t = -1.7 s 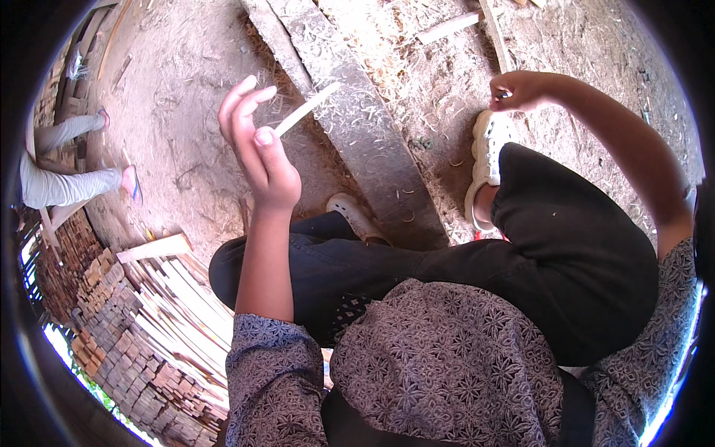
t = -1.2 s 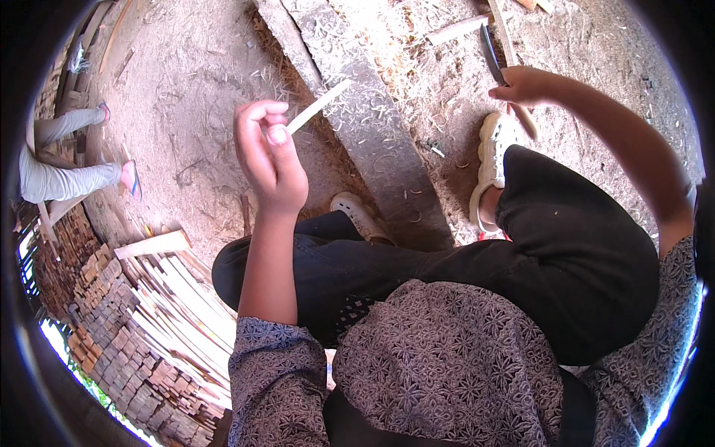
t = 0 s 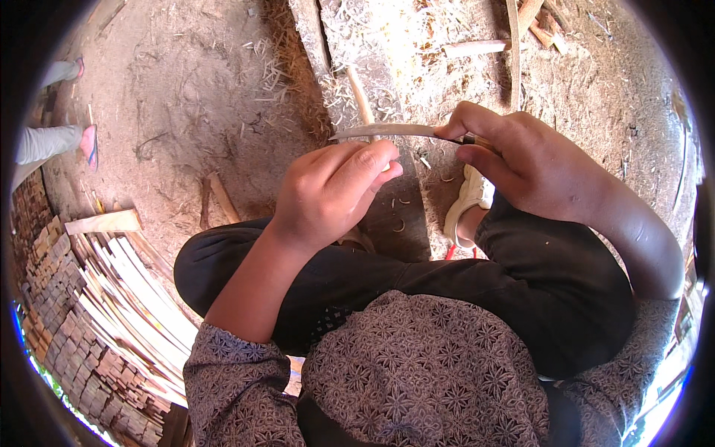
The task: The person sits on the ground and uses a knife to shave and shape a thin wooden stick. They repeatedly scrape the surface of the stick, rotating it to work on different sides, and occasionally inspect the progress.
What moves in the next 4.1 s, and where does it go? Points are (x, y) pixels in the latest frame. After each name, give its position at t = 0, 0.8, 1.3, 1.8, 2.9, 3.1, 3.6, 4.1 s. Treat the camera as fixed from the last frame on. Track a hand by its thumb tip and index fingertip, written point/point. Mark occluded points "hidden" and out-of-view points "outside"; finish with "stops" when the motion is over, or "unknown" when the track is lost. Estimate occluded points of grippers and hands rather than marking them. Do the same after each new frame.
thin pale wooden stick: (366, 115) (350, 114) (337, 111) (336, 113) (347, 121) (344, 120) (349, 128) (335, 120)
knife with wooden handle: (452, 136) (433, 107) (415, 104) (426, 121) (381, 79) (385, 75) (391, 66) (417, 111)
left hand: (395, 167)/(392, 150) (371, 156)/(368, 138) (365, 149)/(356, 130) (368, 154)/(358, 140) (374, 165)/(369, 162) (368, 161)/(363, 161) (370, 162)/(362, 162) (359, 164)/(353, 162)
right hand: (469, 153)/(454, 137) (438, 115)/(430, 104) (422, 113)/(419, 106) (437, 132)/(427, 119) (382, 92)/(380, 77) (384, 85)/(389, 75) (393, 74)/(396, 68) (421, 120)/(426, 107)

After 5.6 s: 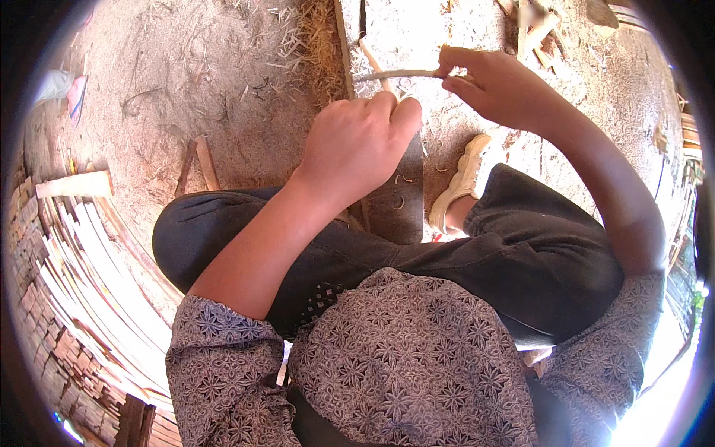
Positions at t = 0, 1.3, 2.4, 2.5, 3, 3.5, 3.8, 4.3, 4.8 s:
knife with wooden handle: (440, 75) (428, 63) (438, 72) (449, 79) (434, 69) (413, 45) (451, 72) (466, 94) (418, 56)
left hand: (402, 124)/(395, 122) (397, 116)/(395, 114) (402, 102)/(388, 104) (400, 102)/(386, 104) (404, 105)/(392, 106) (413, 101)/(397, 102) (408, 101)/(398, 101) (416, 115)/(399, 118) (415, 109)/(399, 112)
right hand: (446, 85)/(447, 78) (430, 71)/(431, 63) (443, 78)/(448, 74) (454, 83)/(456, 79) (438, 76)/(440, 70) (406, 52)/(412, 45) (464, 86)/(445, 70) (477, 102)/(468, 96) (419, 63)/(416, 58)

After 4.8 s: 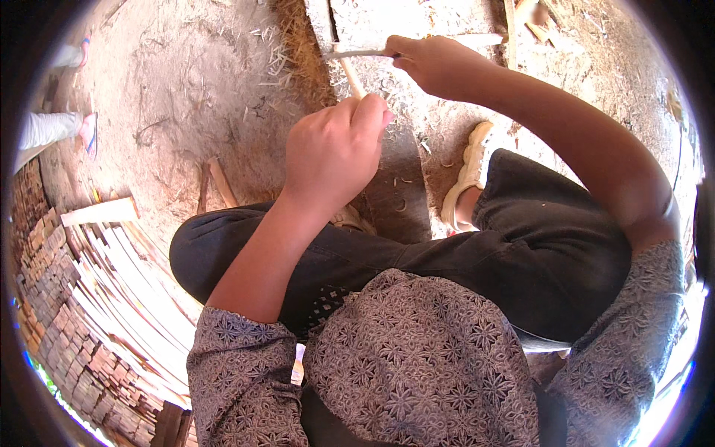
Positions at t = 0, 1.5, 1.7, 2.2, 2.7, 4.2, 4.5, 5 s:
thin pale wooden stick: (357, 89) (360, 88) (358, 88) (358, 84) (347, 76) (347, 81) (350, 76) (341, 76)
knife with wooden handle: (393, 54) (384, 48) (387, 54) (382, 39) (436, 77) (405, 58) (408, 48) (406, 65)
left hand: (386, 113)/(371, 118) (388, 126)/(375, 121) (390, 123)/(376, 118) (398, 121)/(376, 119) (376, 105)/(365, 100) (372, 110)/(359, 112) (374, 107)/(362, 108) (367, 112)/(360, 110)
right hand: (395, 61)/(393, 56) (383, 55)/(382, 48) (392, 64)/(389, 57) (385, 48)/(384, 40) (449, 86)/(440, 78) (409, 66)/(407, 59) (413, 56)/(408, 50) (404, 70)/(397, 59)

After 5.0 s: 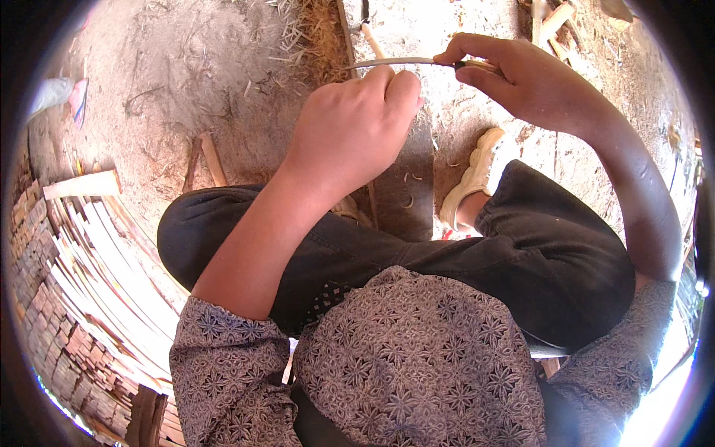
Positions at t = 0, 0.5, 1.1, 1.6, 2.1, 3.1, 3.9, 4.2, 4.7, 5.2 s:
thin pale wooden stick: (382, 60) (397, 65) (394, 63) (395, 63) (407, 71) (400, 71) (394, 78) (398, 77) (407, 75) (396, 71)
knife with wooden handle: (452, 64) (456, 54) (436, 44) (424, 34) (457, 56) (457, 57) (462, 68) (435, 52) (431, 41) (456, 58)
left hand: (403, 103)/(398, 100) (423, 104)/(404, 99) (420, 104)/(406, 98) (424, 102)/(416, 90) (433, 115)/(417, 107) (432, 118)/(412, 112) (427, 125)/(405, 118) (433, 125)/(412, 119) (439, 120)/(420, 114) (433, 116)/(414, 109)
right hand: (452, 69)/(442, 55) (461, 58)/(452, 49) (438, 50)/(435, 42) (423, 39)/(422, 34) (459, 65)/(454, 56) (465, 64)/(459, 56) (466, 78)/(460, 66) (439, 62)/(441, 62) (434, 61)/(430, 48) (456, 66)/(452, 56)

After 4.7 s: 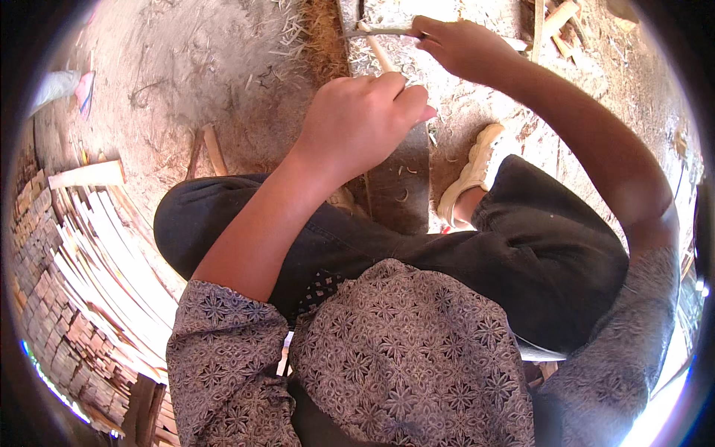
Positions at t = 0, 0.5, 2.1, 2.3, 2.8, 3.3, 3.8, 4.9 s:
thin pale wooden stick: (389, 68) (378, 65) (388, 85) (381, 83) (381, 79) (382, 77) (400, 96) (405, 90)
knife with wooden handle: (418, 35) (442, 50) (427, 41) (439, 64) (417, 43) (407, 32) (446, 59) (461, 89)
left hand: (422, 111)/(403, 105) (416, 107)/(397, 101) (408, 126)/(399, 116) (403, 117)/(386, 112) (403, 109)/(388, 104) (406, 106)/(390, 104) (424, 114)/(399, 118) (435, 128)/(402, 126)
right hand: (421, 54)/(417, 41) (441, 58)/(438, 48) (427, 46)/(424, 38) (446, 72)/(443, 65) (418, 52)/(414, 41) (413, 45)/(407, 34) (445, 64)/(442, 56) (464, 95)/(457, 86)

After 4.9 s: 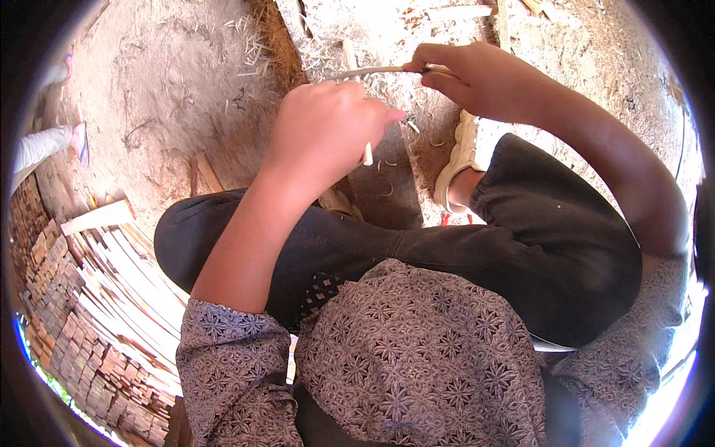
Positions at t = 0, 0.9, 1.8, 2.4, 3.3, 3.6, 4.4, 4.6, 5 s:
thin pale wooden stick: (356, 85) (372, 95) (356, 88) (356, 94) (355, 84) (356, 84) (281, 49) (285, 48) (300, 47)
knife with wooden handle: (420, 69) (408, 57) (425, 71) (404, 52) (390, 51) (404, 40) (395, 47) (388, 48) (397, 66)
left hand: (396, 117)/(363, 122) (408, 115)/(381, 119) (396, 127)/(371, 126) (398, 123)/(369, 123) (400, 112)/(368, 115) (396, 111)/(365, 113) (277, 39)/(244, 39) (269, 42)/(241, 41) (259, 56)/(244, 66)
right hand: (423, 75)/(417, 67) (414, 64)/(407, 56) (428, 79)/(420, 68) (404, 61)/(398, 53) (390, 61)/(384, 50) (399, 54)/(393, 45) (398, 54)/(393, 44) (398, 56)/(386, 42) (404, 73)/(383, 56)

